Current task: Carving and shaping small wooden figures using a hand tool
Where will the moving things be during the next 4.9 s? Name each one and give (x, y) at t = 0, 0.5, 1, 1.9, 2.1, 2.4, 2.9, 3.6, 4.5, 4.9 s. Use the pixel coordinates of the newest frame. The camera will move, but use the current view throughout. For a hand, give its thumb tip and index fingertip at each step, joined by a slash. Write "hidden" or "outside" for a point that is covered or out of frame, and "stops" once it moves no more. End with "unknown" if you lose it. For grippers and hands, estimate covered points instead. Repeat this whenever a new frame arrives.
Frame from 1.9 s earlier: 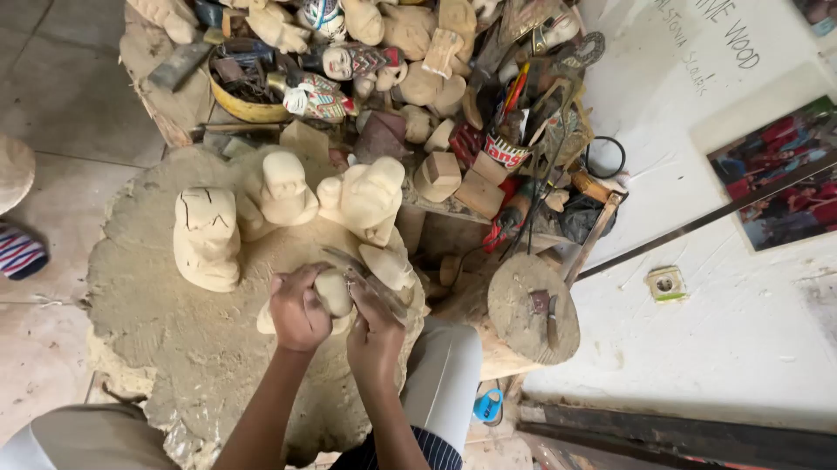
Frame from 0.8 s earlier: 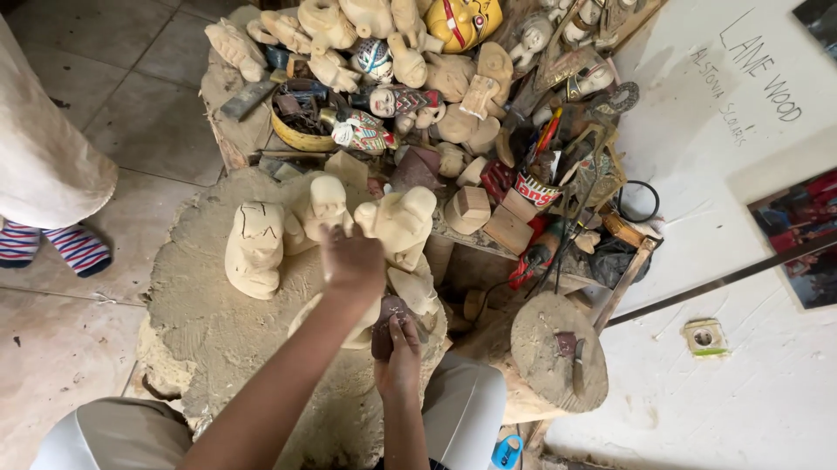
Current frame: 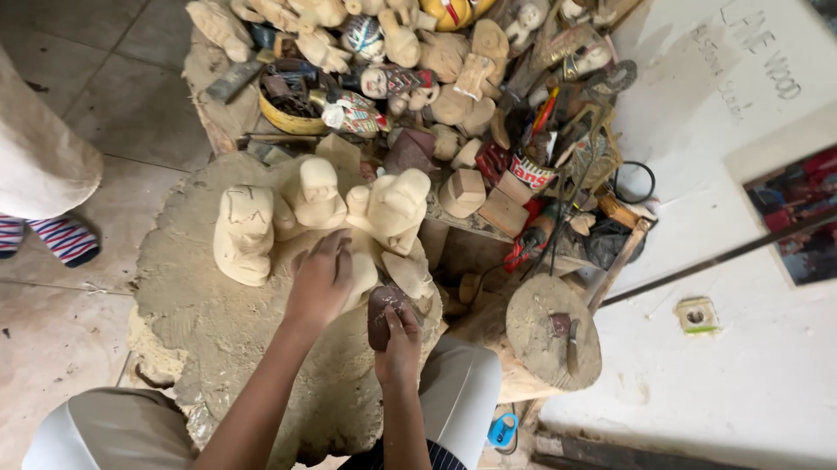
pale carved wooden figure: (343, 277) (353, 281) (354, 303) (348, 313) (348, 311) (349, 313) (352, 309) (351, 306) (340, 311) (342, 309)
piece of dark red sandpaper: (386, 315) (387, 317) (394, 314) (381, 311) (378, 323) (380, 311) (378, 335) (379, 334) (364, 315) (362, 305)
left hand: (344, 249)/(351, 233) (364, 309)/(356, 255) (369, 336)/(367, 270) (358, 309)/(350, 294) (359, 298)/(352, 295) (354, 299)/(352, 296) (354, 300)/(354, 296) (353, 300)/(356, 295) (329, 310)/(335, 294) (333, 307)/(342, 298)
right hand: (390, 308)/(387, 299) (391, 308)/(389, 302) (399, 308)/(400, 298) (388, 323)/(385, 306) (386, 327)/(378, 311) (388, 327)/(388, 305) (380, 337)/(375, 315) (383, 330)/(372, 308) (367, 328)/(364, 302) (370, 324)/(360, 295)

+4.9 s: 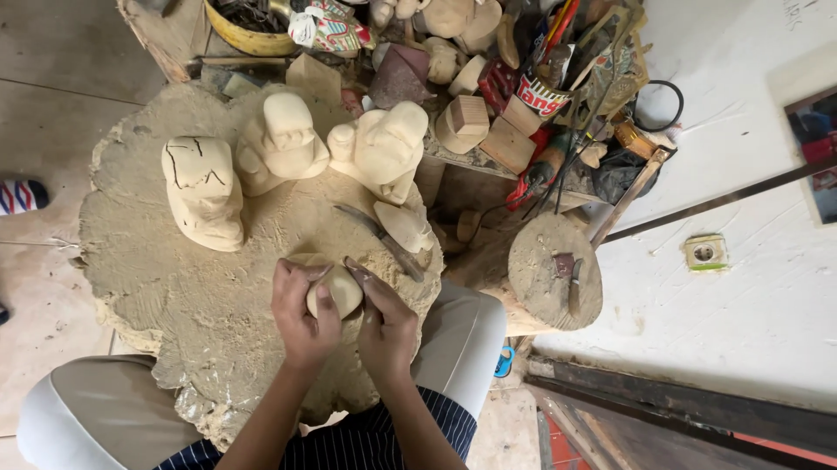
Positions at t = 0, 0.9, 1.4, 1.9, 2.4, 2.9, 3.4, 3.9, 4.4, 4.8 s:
pale carved wooden figure: (333, 289) (337, 285) (336, 287) (333, 289) (332, 292) (324, 299) (315, 295) (319, 297) (306, 300) (302, 301)
piece of dark red sandpaper: (357, 275) (360, 269) (355, 267) (360, 280) (360, 290) (355, 304) (347, 307) (349, 285) (337, 287) (329, 286)
left hand: (323, 284)/(333, 269) (331, 280)/(335, 265) (328, 279)/(338, 272) (325, 281)/(336, 269) (326, 281)/(332, 264) (308, 294)/(320, 272) (277, 298)/(303, 284) (278, 295)/(304, 283) (259, 315)/(290, 285) (249, 307)/(282, 285)
right hand: (368, 296)/(354, 265) (374, 283)/(359, 260) (370, 285)/(353, 258) (374, 309)/(359, 276) (373, 306)/(355, 289) (367, 320)/(349, 303) (362, 327)/(342, 306) (364, 312)/(344, 288) (329, 298)/(326, 290) (330, 307)/(324, 285)

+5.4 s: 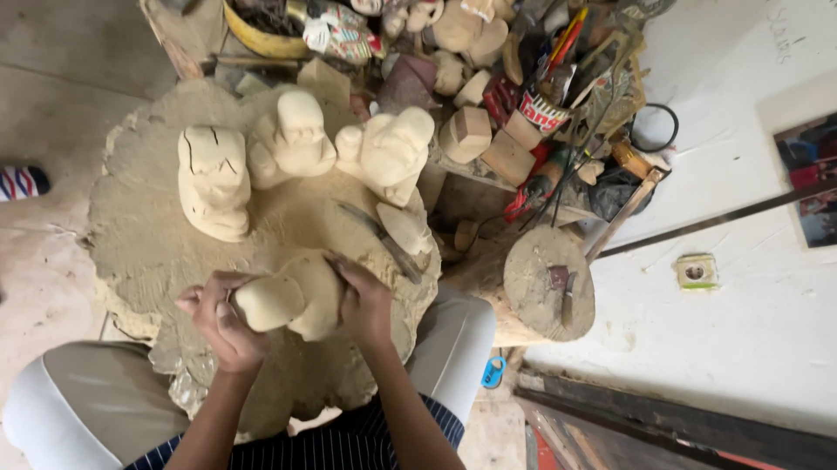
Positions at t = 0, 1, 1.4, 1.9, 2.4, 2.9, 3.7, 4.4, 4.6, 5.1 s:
pale carved wooden figure: (296, 298) (282, 307) (288, 305) (292, 305) (301, 303) (267, 298) (306, 283) (322, 288) (320, 281) (307, 272)
piece of dark red sandpaper: (335, 264) (327, 305) (336, 310) (355, 298) (369, 288) (375, 274) (379, 266) stops
left hand: (216, 306)/(255, 285) (203, 319)/(232, 299) (211, 320)/(239, 304) (210, 322)/(246, 301) (305, 331)/(272, 286) (311, 286)/(274, 266) (316, 309)/(329, 236) (327, 248)/(334, 222) (353, 277)/(330, 227) (328, 274)/(317, 233)
right hand: (345, 270)/(330, 258) (334, 320)/(323, 304) (350, 324)/(333, 311) (363, 316)/(356, 294) (368, 292)/(373, 276) (338, 306)/(340, 276) (307, 313)/(305, 272) (349, 296)/(340, 261) (340, 302)/(339, 263) (397, 155)/(450, 110)

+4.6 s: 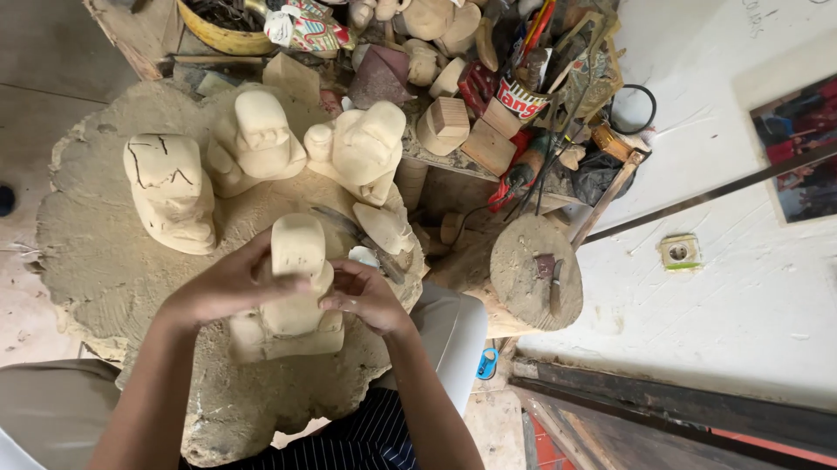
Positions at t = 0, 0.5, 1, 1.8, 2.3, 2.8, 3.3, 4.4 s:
pale carved wooden figure: (296, 290) (281, 281) (274, 255) (280, 283) (284, 276) stops
piece of dark red sandpaper: (364, 258) (364, 258) (364, 258) (360, 269) (322, 259) (299, 235) (290, 228) (315, 232)
left hand: (326, 286)/(302, 233) (302, 283)/(289, 240) (299, 274)/(276, 210) (294, 315)/(281, 251) (289, 257)/(283, 239) (295, 266)/(288, 247) (289, 265)/(283, 247) (296, 269)/(295, 246)
right hand: (319, 309)/(317, 269) (367, 155)/(420, 106) (346, 256)/(364, 230) (355, 288)/(356, 275) (335, 270)/(323, 250) (322, 260)/(304, 237) (317, 256)/(310, 277) (331, 264)/(322, 244)

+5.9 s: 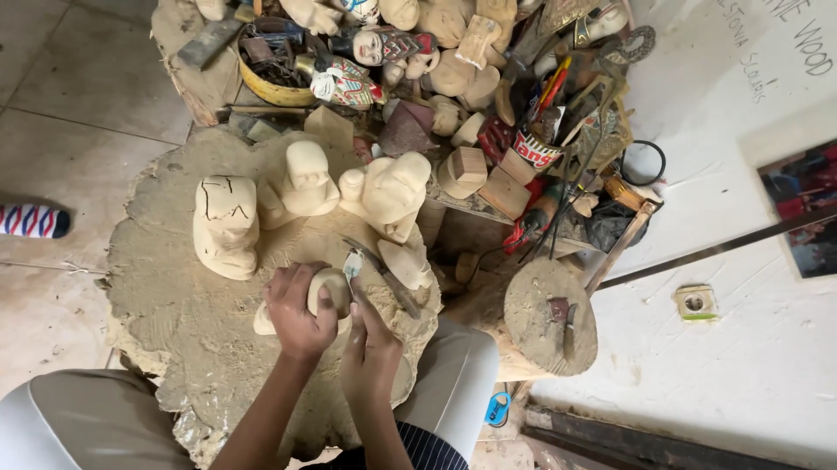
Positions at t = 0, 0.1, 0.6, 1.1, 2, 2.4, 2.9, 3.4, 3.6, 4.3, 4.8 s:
piece of dark red sandpaper: (353, 270) (351, 265) (328, 254) (341, 258) (330, 249) (339, 253) (348, 258) (352, 258) (354, 263) (338, 257) (344, 262)
right hand: (359, 309)/(353, 285) (364, 298)/(355, 273) (356, 275)/(342, 262) (366, 274)/(357, 259) (350, 267)/(342, 254) (358, 283)/(347, 264) (363, 279)/(353, 264) (351, 297)/(356, 270) (347, 292)/(355, 273) (344, 267)/(331, 246) (355, 288)/(343, 275)

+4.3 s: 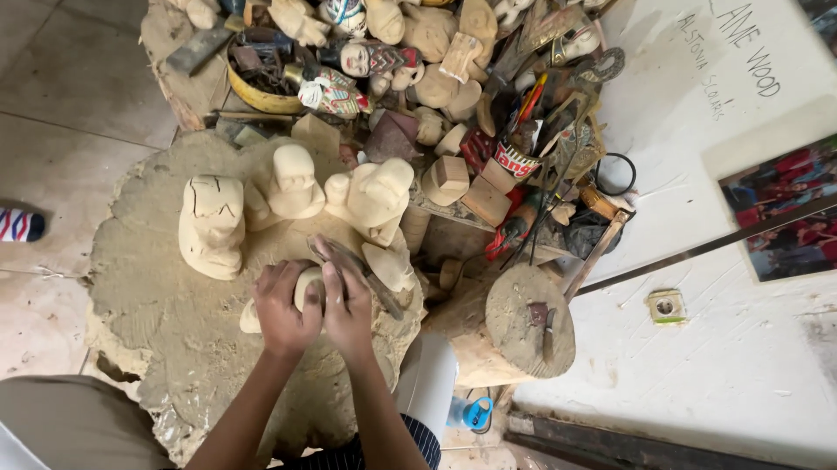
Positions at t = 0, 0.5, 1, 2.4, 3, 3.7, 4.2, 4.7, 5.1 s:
piece of dark red sandpaper: (322, 252) (328, 261) (334, 263) (335, 262) (320, 258) (336, 271) (315, 260) (315, 255) (346, 269)
right hand: (327, 262)/(315, 242) (339, 285)/(327, 273) (345, 295)/(327, 294) (342, 281)/(326, 281) (339, 274)/(334, 304) (337, 304)/(335, 273) (334, 250)/(318, 261) (343, 261)/(335, 294) (351, 296)/(341, 278)

